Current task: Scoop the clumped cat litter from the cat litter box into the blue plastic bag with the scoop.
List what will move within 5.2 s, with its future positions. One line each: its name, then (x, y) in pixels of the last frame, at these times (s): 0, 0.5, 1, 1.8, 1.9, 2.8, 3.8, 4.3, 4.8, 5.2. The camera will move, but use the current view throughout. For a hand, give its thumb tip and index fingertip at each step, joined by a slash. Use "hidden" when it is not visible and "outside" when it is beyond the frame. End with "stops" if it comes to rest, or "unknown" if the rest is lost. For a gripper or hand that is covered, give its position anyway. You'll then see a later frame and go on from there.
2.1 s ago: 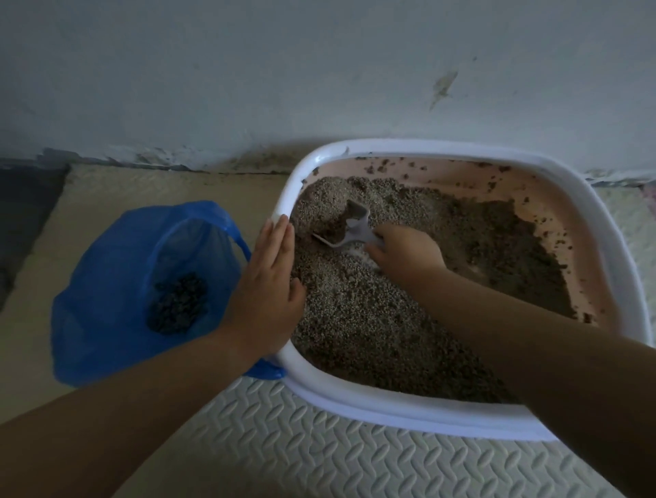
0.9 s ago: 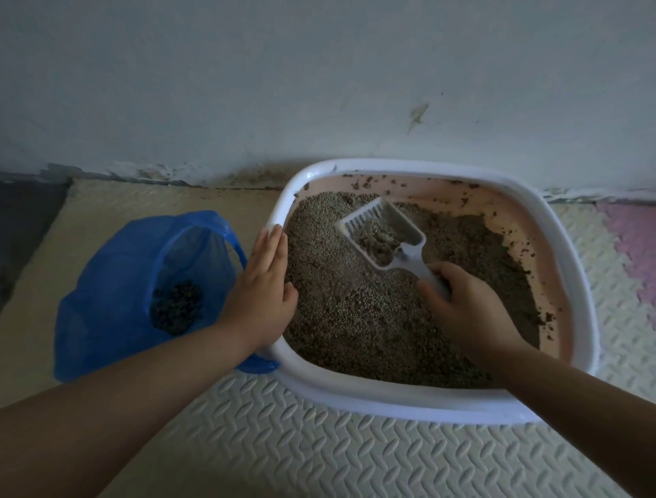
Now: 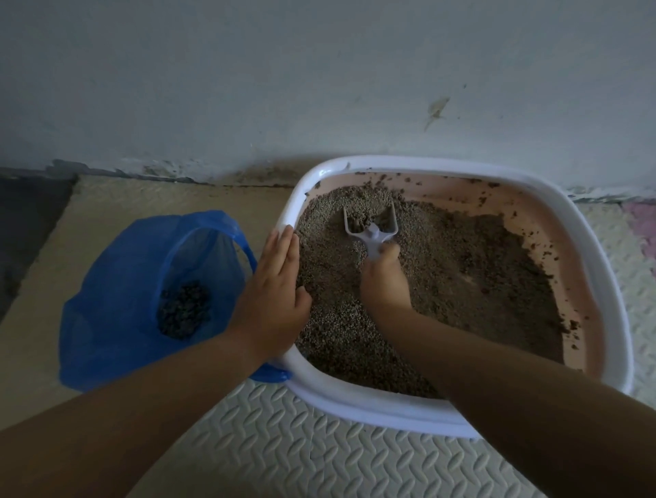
gray slotted litter scoop: (371, 228) (418, 234) (416, 263) (342, 281) (342, 286) (411, 275) (415, 288) (402, 312) (345, 320) (392, 270)
right hand: (373, 260)/(380, 254) (436, 287)/(437, 265) (459, 282)/(450, 269) (368, 286)/(360, 277) (371, 297)/(360, 283) (455, 308)/(442, 283) (459, 307)/(443, 290) (427, 294)/(429, 299) (380, 325)/(364, 309) (429, 297)/(415, 277)

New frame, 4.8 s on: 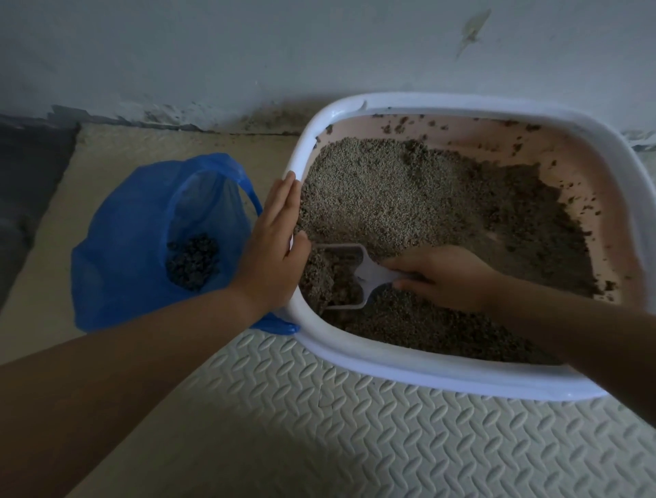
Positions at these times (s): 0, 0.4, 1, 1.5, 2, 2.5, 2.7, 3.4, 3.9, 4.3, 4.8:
gray slotted litter scoop: (357, 275) (410, 223) (432, 224) (434, 217) (428, 221) (359, 228) (304, 241) (172, 231) (186, 232) (170, 234) (201, 223)
blue plastic bag: (167, 244) (167, 244) (167, 244) (167, 244) (167, 244) (167, 244) (167, 244) (160, 260) (165, 262) (170, 260) (179, 259)
left hand: (302, 227)/(300, 177) (301, 223)/(299, 177) (306, 223)/(300, 177) (305, 225)/(300, 176) (307, 225)/(299, 177) (227, 234)/(232, 192) (180, 249)/(179, 211) (122, 257)/(131, 201) (116, 255)/(122, 197) (117, 255)/(122, 195) (138, 249)/(124, 179)
right hand: (393, 281)/(377, 265) (448, 252)/(435, 231) (476, 264)/(463, 237) (474, 261)/(463, 233) (471, 259)/(456, 239) (411, 255)/(396, 232) (360, 257)/(341, 239) (251, 240)/(189, 210) (242, 243)/(224, 223) (228, 229)/(216, 227) (273, 214)/(255, 219)

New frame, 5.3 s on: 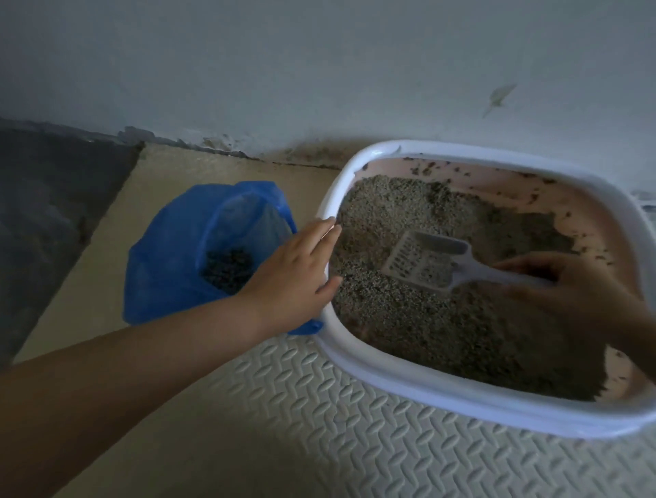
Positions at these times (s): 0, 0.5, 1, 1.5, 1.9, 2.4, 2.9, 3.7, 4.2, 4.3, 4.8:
gray slotted litter scoop: (449, 267) (447, 282) (382, 277) (441, 240) (457, 241) (472, 260) (442, 216) (490, 213) (479, 212) (481, 217) (441, 230)
left hand: (343, 271)/(339, 218) (343, 260)/(335, 208) (340, 258)/(335, 207) (341, 257)/(334, 205) (344, 254)/(335, 204) (360, 238)/(343, 189) stops
right hand: (501, 291)/(491, 273) (482, 282)/(476, 281) (419, 291)/(425, 286) (472, 286)/(475, 283) (489, 290)/(486, 280) (501, 285)/(495, 273) (435, 259)/(447, 241) (495, 274)/(504, 245) (494, 275)/(498, 246) (498, 275)/(501, 248) (464, 243)/(458, 258)

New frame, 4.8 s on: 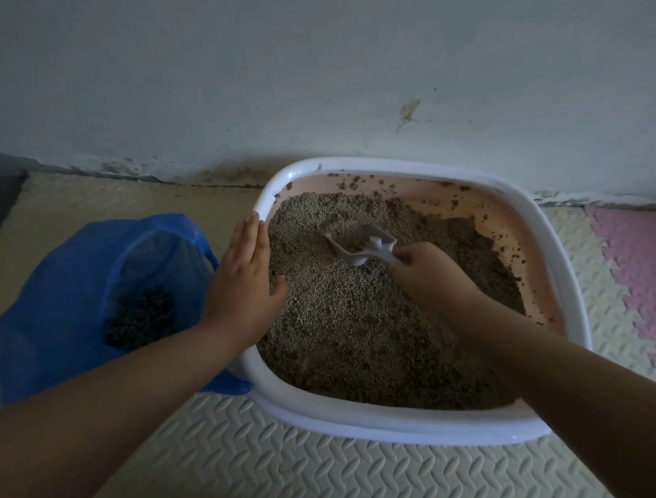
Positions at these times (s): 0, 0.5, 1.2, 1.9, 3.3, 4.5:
gray slotted litter scoop: (369, 247) (349, 231) (397, 236) (331, 263) (390, 253) (479, 297)
right hand: (391, 260)/(388, 274) (353, 267)/(361, 259) (428, 286)/(423, 263) (357, 265)/(368, 280) (432, 297)/(422, 268) (524, 293)/(502, 280)

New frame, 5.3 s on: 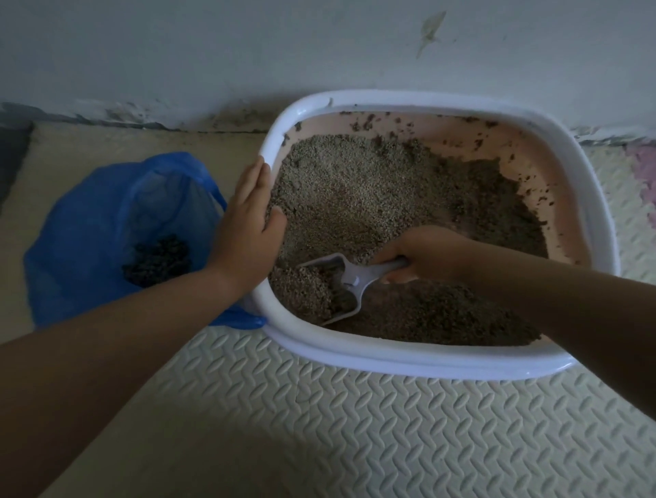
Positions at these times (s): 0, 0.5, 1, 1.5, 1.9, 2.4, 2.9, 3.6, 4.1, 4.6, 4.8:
gray slotted litter scoop: (346, 281) (328, 264) (403, 216) (410, 210) (400, 223) (405, 256) (357, 271) (329, 258) (324, 245) (326, 249) (347, 245)
left hand: (275, 200)/(264, 159) (274, 200)/(264, 158) (276, 195)/(268, 160) (274, 193)/(267, 158) (275, 194)/(266, 157) (275, 196)/(266, 157) (272, 226)/(269, 162) (272, 216)/(269, 164) (268, 212)/(267, 162) (254, 200)/(262, 164) (257, 197)/(259, 164)
right hand: (387, 277)/(368, 267) (366, 274)/(357, 266) (443, 250)/(432, 236) (449, 250)/(438, 234) (443, 254)/(431, 236) (451, 269)/(436, 256) (386, 274)/(394, 274) (363, 264)/(350, 253) (356, 247)/(347, 239) (366, 260)/(355, 248) (388, 258)/(378, 243)

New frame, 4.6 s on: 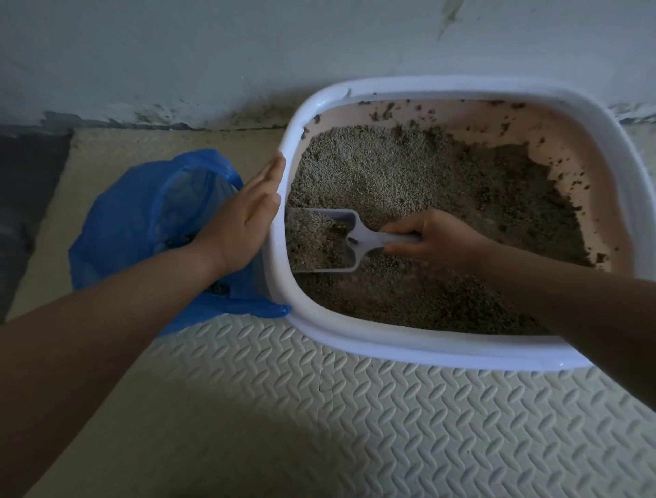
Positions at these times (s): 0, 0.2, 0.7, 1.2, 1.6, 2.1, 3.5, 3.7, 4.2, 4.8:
gray slotted litter scoop: (346, 240) (368, 236) (402, 187) (420, 192) (416, 193) (421, 186) (228, 233) (188, 223) (146, 227) (201, 229)
blue plastic bag: (164, 238) (164, 238) (164, 238) (164, 238) (164, 238) (164, 238) (167, 252) (160, 254) (147, 254) (147, 258)
left hand: (276, 192)/(283, 157) (278, 189)/(280, 157) (298, 200)/(285, 153) (298, 203)/(285, 154) (300, 203)/(286, 154) (300, 203)/(285, 152) (141, 231)/(153, 187) (125, 243)/(137, 189) (93, 253)/(96, 185) (136, 233)/(127, 169)
right hand: (387, 251)/(376, 238) (410, 248)/(400, 233) (444, 222)/(440, 203) (455, 231)/(445, 218) (457, 230)/(449, 218) (458, 226)/(448, 214) (275, 230)/(276, 240) (239, 223)/(224, 218) (215, 232)/(159, 201) (259, 219)/(252, 216)

